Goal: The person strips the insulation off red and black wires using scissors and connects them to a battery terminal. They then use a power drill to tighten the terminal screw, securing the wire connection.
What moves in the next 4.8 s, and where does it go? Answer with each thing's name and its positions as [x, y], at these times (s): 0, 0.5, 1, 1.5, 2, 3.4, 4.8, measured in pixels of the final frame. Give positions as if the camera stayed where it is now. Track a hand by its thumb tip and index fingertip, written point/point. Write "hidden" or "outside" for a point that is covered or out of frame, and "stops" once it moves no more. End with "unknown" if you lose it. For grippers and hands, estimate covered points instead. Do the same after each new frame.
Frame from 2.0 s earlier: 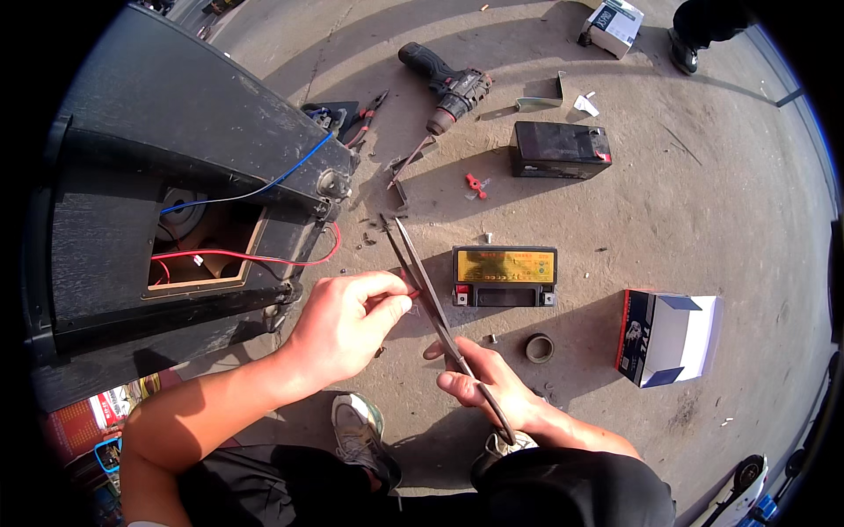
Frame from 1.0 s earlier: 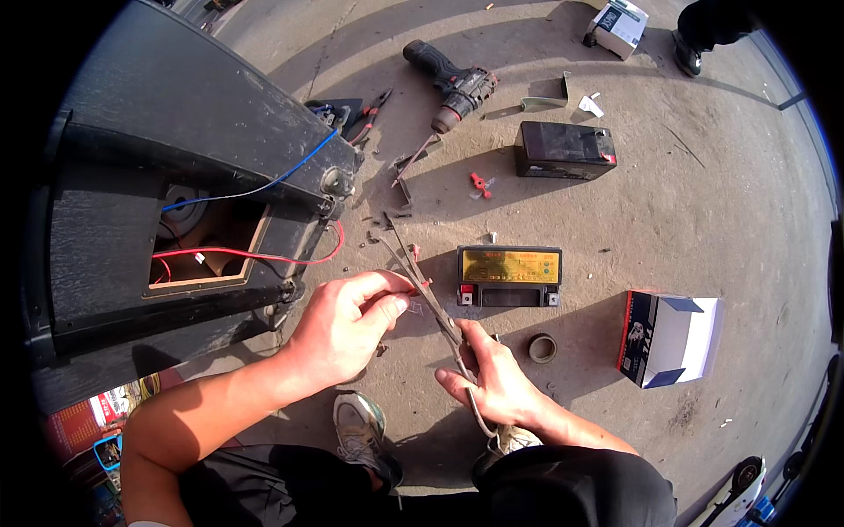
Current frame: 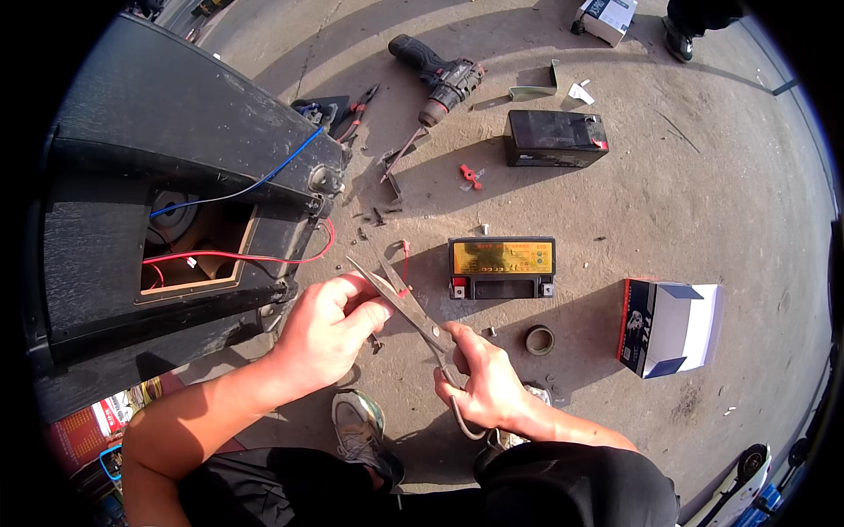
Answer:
large metal scissors: [433, 336] [432, 347] [415, 342] [419, 347] [603, 290] [440, 337] [596, 276]
short red wire: [406, 270] [374, 399] [385, 392] [498, 367] [430, 340] [412, 380] [409, 324]
left hand: [389, 306]/[400, 300] [372, 326]/[394, 323] [402, 332]/[377, 323] [414, 323]/[380, 329] [394, 328]/[400, 335] [425, 308]/[396, 313] [414, 377]/[416, 371]
right hand: [439, 382]/[447, 327] [440, 384]/[441, 330] [419, 380]/[426, 342] [421, 371]/[415, 357] [575, 318]/[592, 294] [444, 377]/[456, 349] [435, 363]/[436, 382]

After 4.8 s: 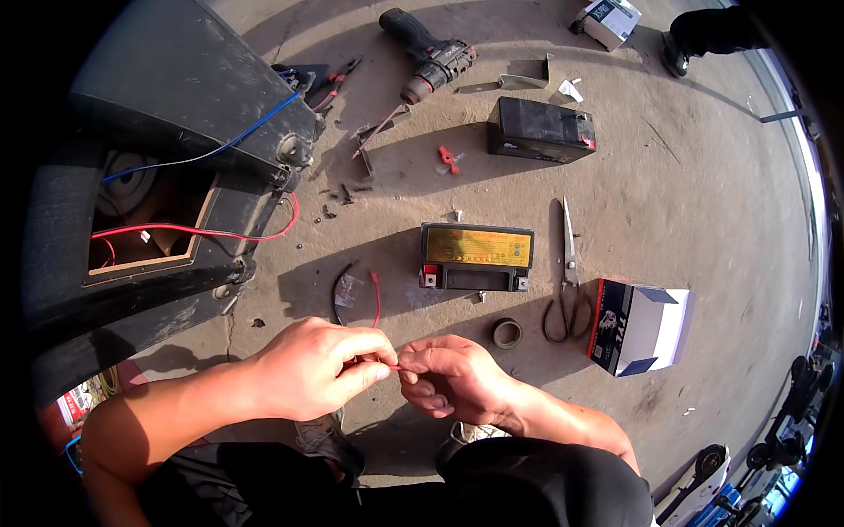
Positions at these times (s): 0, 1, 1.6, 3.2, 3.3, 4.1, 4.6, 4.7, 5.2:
short red wire: [377, 314] [324, 399] [354, 380] [362, 372] [363, 371] [375, 376] [376, 379] stops
small silver terminal screw: [480, 296] [480, 296] hidden hidden hidden hidden [437, 282] [435, 283] hidden
left hand: [383, 373]/[384, 365] [379, 296]/[383, 300] [401, 277]/[402, 279] [408, 282]/[408, 278] [407, 283]/[408, 278] [416, 278]/[415, 272] stops
right hand: [404, 357]/[406, 377] [486, 311]/[491, 297] [484, 307]/[488, 291] [465, 326]/[473, 323] [464, 327]/[473, 323] [451, 332]/[461, 326] [443, 291]/[446, 283] [442, 292]/[443, 285] [449, 302]/[437, 283]

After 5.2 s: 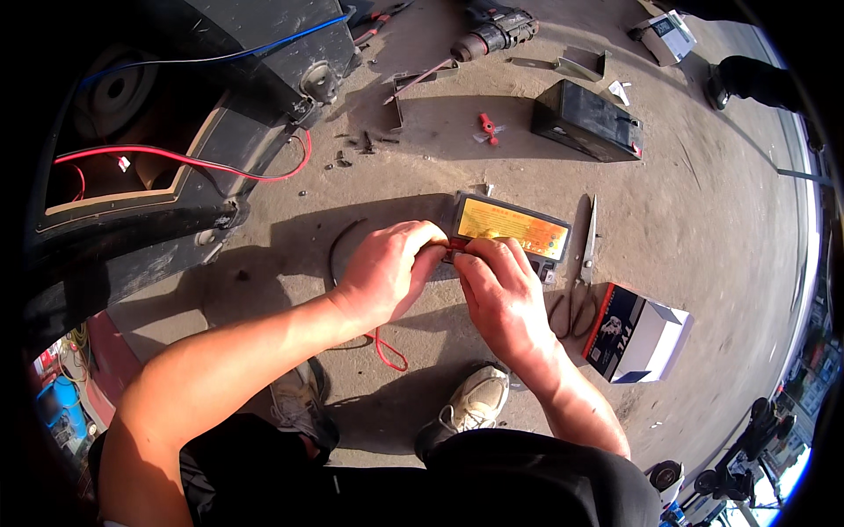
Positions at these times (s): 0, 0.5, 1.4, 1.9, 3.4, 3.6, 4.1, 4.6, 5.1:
short red wire: [384, 360] [384, 358] [388, 363] [374, 326] [384, 336] [369, 330] [373, 334] stops
cordless power drill: [498, 29] [498, 29] [477, 49] [494, 64] [605, 375] [572, 367] [581, 378] [573, 413] [574, 412]
left hand: [436, 254]/[442, 244] [434, 255]/[442, 244] [430, 272]/[449, 255] [384, 282]/[391, 243] [457, 258]/[463, 248] [441, 250]/[446, 236] [438, 247]/[444, 241] [447, 253]/[453, 245] [448, 251]/[455, 244]
right hand: [468, 282]/[462, 260] [463, 272]/[462, 258] [479, 11]/outside [488, 36]/[481, 32] [572, 479]/[594, 450] [582, 466]/[592, 437] [601, 443]/[615, 411] [610, 448]/[627, 410] [621, 389]/[627, 350]

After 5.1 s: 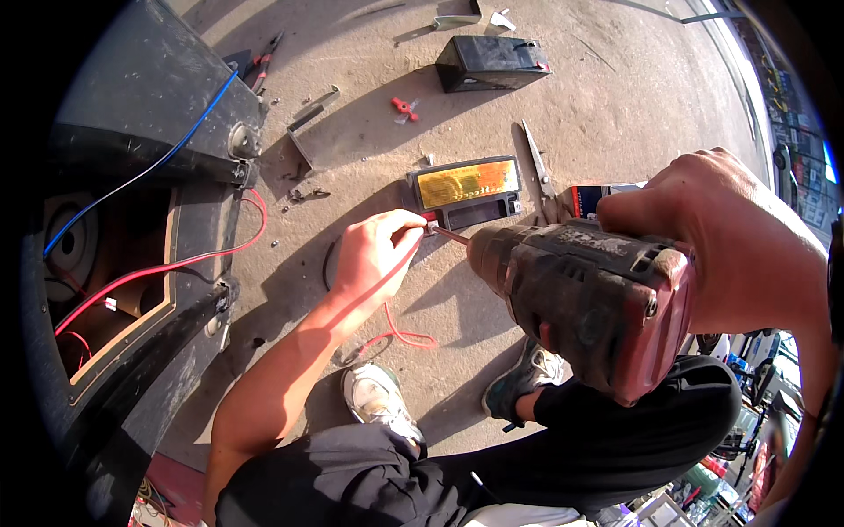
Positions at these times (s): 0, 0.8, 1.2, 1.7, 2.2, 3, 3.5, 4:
short red wire: [397, 335] [389, 325] [361, 324] [373, 338] [386, 366] [386, 366] [393, 365] [393, 374]
battery with yellow label: [467, 191] [467, 191] [461, 279] [443, 232] [462, 243] stops
cordless power drill: [587, 300] [573, 294] [573, 214] [557, 313] [552, 382] [557, 395] [559, 403] [564, 407]
left hand: [418, 229]/[421, 220] [420, 231]/[430, 224] [416, 261]/[438, 220] [424, 270]/[425, 243] [417, 279]/[401, 266] [415, 277]/[413, 268] [425, 291]/[424, 274] [405, 287]/[402, 283]
right hand: [611, 263]/[600, 231] [605, 245]/[585, 219] [603, 236]/[579, 216] [612, 210]/[584, 193] [599, 379]/[599, 329] [592, 392]/[580, 315] [587, 410]/[597, 359] [614, 401]/[624, 352]

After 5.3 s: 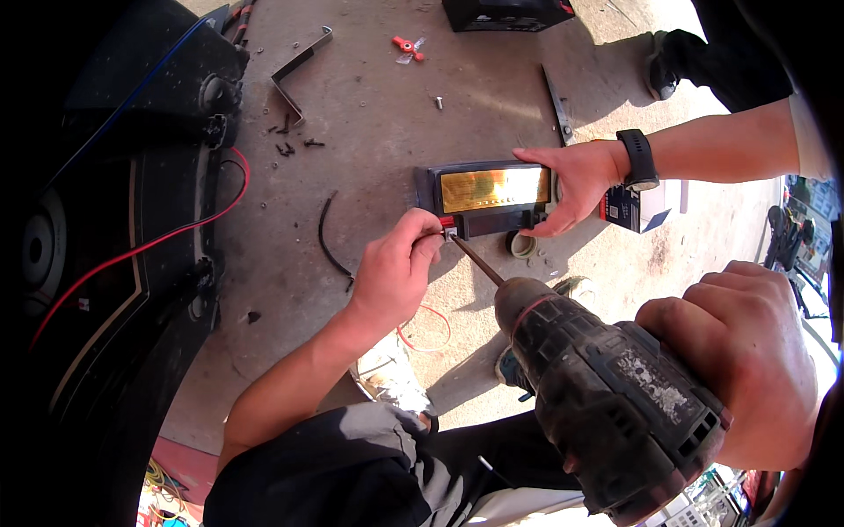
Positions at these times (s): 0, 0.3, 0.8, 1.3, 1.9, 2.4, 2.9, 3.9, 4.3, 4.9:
short red wire: [414, 347] [416, 348] [414, 344] [415, 344] [410, 341] [410, 339] [410, 340] [408, 337] [422, 325] [344, 337]
cordless power drill: [613, 395] [597, 363] [610, 400] [619, 356] [620, 376] [623, 374] [617, 378] [645, 405] [651, 348] [646, 358]
left hand: [433, 238]/[432, 233] [427, 240]/[434, 228] [430, 238]/[438, 227] [430, 236]/[437, 229] [431, 237]/[437, 229] [431, 238]/[435, 232] [433, 237]/[440, 232] [451, 243]/[437, 228] [423, 240]/[397, 237] [364, 255]/[340, 265]
right hand: [663, 389]/[679, 343] [653, 392]/[669, 347] [653, 385]/[669, 342] [685, 352]/[701, 308] [698, 333]/[707, 292] [698, 324]/[704, 282] [693, 310]/[691, 263] [683, 394]/[686, 355] [676, 367]/[673, 339] [671, 371]/[666, 351]

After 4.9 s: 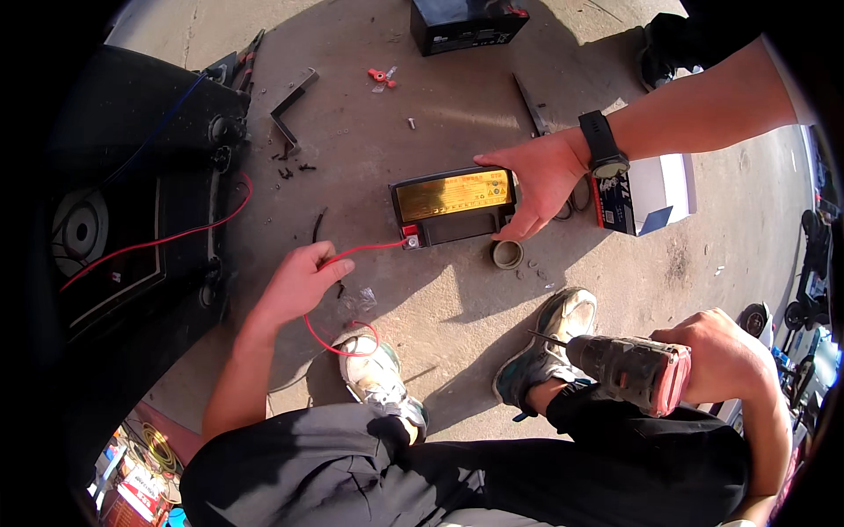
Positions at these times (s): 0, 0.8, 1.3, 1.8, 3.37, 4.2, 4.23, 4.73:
short red wire: [313, 331] [354, 301] stops
battery with yellow label: [454, 206] [454, 206] [454, 206] [454, 206] [467, 191] [452, 201] [452, 195] [449, 177]
cordless power drill: [636, 370] [620, 269] [594, 262] [602, 254] stops
short black wire: [316, 227] hidden hidden [311, 235] [511, 126] [518, 204] [520, 210] [424, 279]
left hand: [349, 266]/[329, 275] [379, 269]/[370, 195] [391, 256]/[380, 190] [324, 290]/[331, 282] [440, 251]/[442, 165] [439, 184]/[478, 180] [440, 182]/[479, 183] [434, 284]/[425, 278]
right hand: [667, 386]/[663, 362] [608, 292]/[592, 288] [595, 279]/[607, 289] [527, 287]/[534, 282] [508, 135]/[506, 131] [498, 215]/[492, 216] [492, 230]/[485, 232] [443, 312]/[453, 292]

